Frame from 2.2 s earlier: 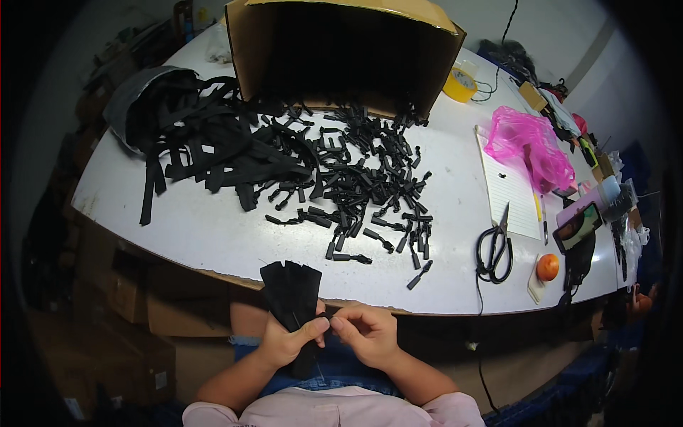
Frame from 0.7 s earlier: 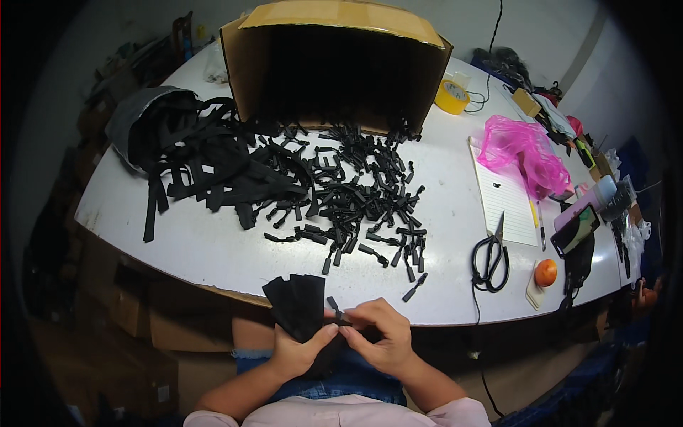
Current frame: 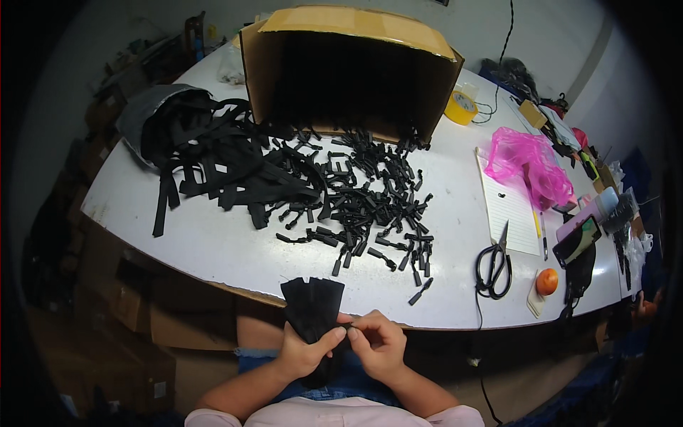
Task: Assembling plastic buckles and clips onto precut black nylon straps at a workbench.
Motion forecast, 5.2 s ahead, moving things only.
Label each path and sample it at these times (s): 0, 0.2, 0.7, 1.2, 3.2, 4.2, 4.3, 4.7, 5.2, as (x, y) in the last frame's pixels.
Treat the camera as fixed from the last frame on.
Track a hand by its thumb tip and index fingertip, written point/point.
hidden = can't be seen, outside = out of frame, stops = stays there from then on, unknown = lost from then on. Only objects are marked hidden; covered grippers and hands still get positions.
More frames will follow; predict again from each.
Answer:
bundle of black straps: (313, 313) (311, 315) (315, 318) (326, 304) (303, 309) (308, 307) (308, 308) (308, 299) (297, 311)
black plastic clip with pull tab: (382, 258) (382, 258) (382, 258) (382, 258) (346, 316) hidden hidden hidden hidden
left hand: (342, 331)/(345, 319) (341, 333)/(345, 319) (340, 332)/(341, 327) (340, 333)/(339, 319) (338, 329)/(337, 314) (336, 329)/(340, 321) (334, 326)/(337, 320) (326, 316)/(328, 312) (331, 333)/(326, 319)
right hand: (350, 331)/(351, 329) (351, 333)/(350, 331) (352, 334)/(353, 329) (335, 333)/(335, 322) (348, 328)/(349, 324) (349, 331)/(348, 331) (345, 329)/(347, 326) (331, 336)/(334, 317) (341, 330)/(337, 330)

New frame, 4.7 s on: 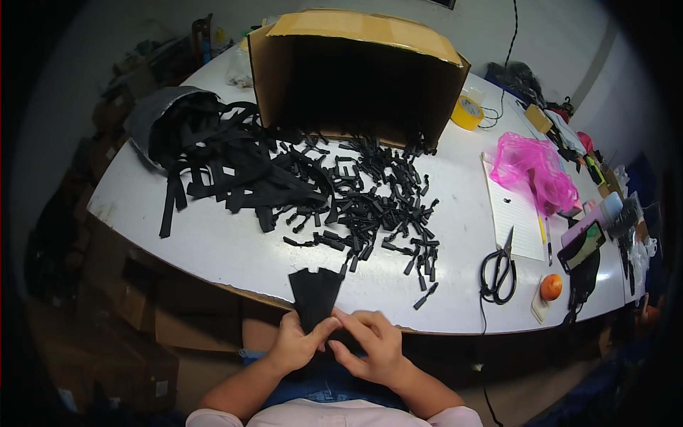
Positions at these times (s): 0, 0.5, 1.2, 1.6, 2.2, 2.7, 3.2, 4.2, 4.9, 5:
bundle of black straps: (315, 301) (304, 313) (312, 305) (315, 308) (319, 308) (316, 308) (325, 315) (316, 310) stops
black plastic clip with pull tab: (411, 263) (411, 263) (393, 275) (375, 288) stops
black plastic clip with pull tab: (422, 279) (422, 279) (402, 285) (394, 288) hidden hidden (393, 292) stops
black plastic clip with pull tab: hidden hidden hidden hidden hidden (395, 273) (356, 318) (351, 327) hidden hidden
left hand: (332, 318)/(334, 315) (336, 335)/(332, 322) (332, 323)/(337, 318) (339, 326)/(339, 317) (347, 326)/(345, 320) (344, 325)/(343, 318) (352, 332)/(353, 322) (345, 333)/(347, 320) stops
right hand: (336, 338)/(340, 319) (347, 332)/(343, 332) (390, 288)/(408, 262) (402, 299)/(404, 285) (383, 287)/(390, 271) (392, 285)/(395, 274) (366, 330)/(365, 323) (360, 332)/(360, 331) stops

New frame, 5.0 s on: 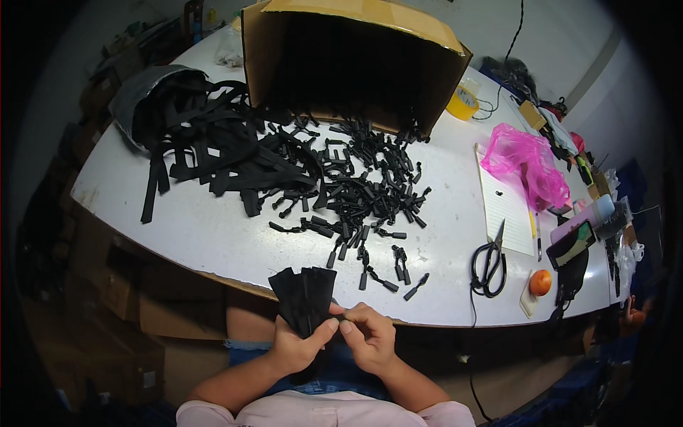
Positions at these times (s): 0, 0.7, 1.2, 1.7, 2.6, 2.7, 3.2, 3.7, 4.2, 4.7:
bundle of black straps: (304, 303) (313, 315) (313, 313) (315, 311) (309, 316) (309, 319) (317, 306) (312, 311) (310, 314) (307, 292)
left hand: (336, 322)/(335, 308) (337, 330)/(340, 315) (338, 328)/(344, 316) (334, 330)/(339, 316) (335, 335)/(335, 324) (334, 336)/(334, 327) (338, 327)/(337, 316) (338, 332)/(338, 322) (337, 332)/(338, 322) (325, 313)/(328, 312)
right hand: (345, 324)/(345, 322) (347, 327)/(343, 324) (346, 330)/(344, 329) (347, 327)/(344, 327) (346, 333)/(349, 327) (350, 331)/(352, 322) (346, 326)/(350, 317) (345, 331)/(348, 320) (346, 332)/(349, 321) (329, 351)/(336, 343)

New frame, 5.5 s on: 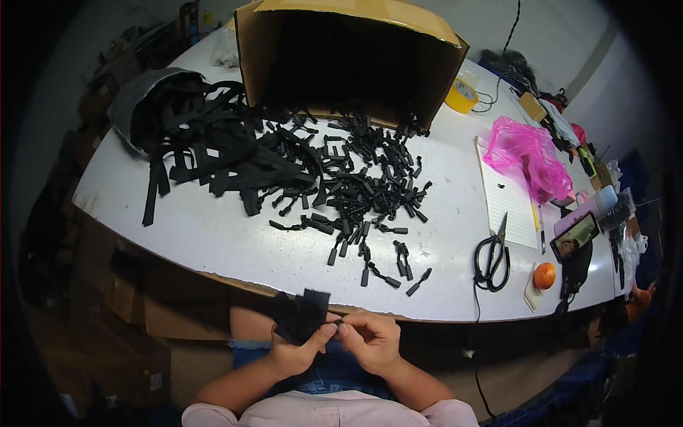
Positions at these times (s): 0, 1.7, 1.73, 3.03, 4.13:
bundle of black straps: (302, 318) (301, 310) (298, 309) (300, 311) (294, 304)
black plastic clip with pull tab: (385, 278) (337, 306) (335, 304) hidden hidden
right hand: (340, 329)/(339, 323) (347, 320)/(351, 314) (346, 319)/(350, 313) (342, 325)/(338, 323) (337, 335)/(339, 331)

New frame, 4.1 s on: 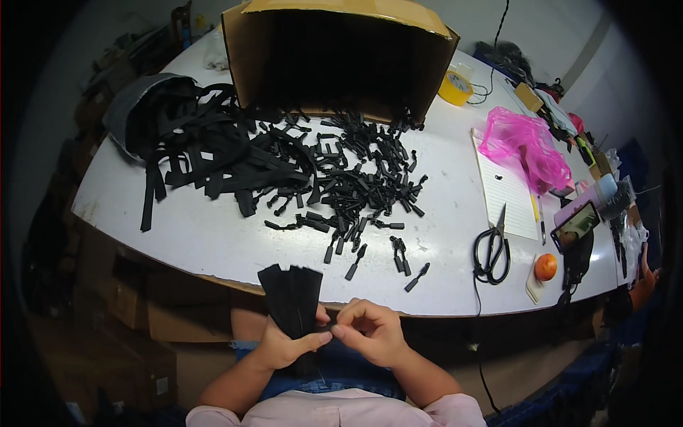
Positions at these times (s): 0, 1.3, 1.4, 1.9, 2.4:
black plastic clip with pull tab: (354, 265) (334, 299) (336, 300) (334, 294) (328, 295)
left hand: (329, 336)/(324, 312) (334, 317)/(335, 312) stops
right hand: (336, 333)/(337, 329) (347, 317)/(343, 307) (347, 318)/(342, 307) (345, 318)/(334, 306) (341, 319)/(331, 306)

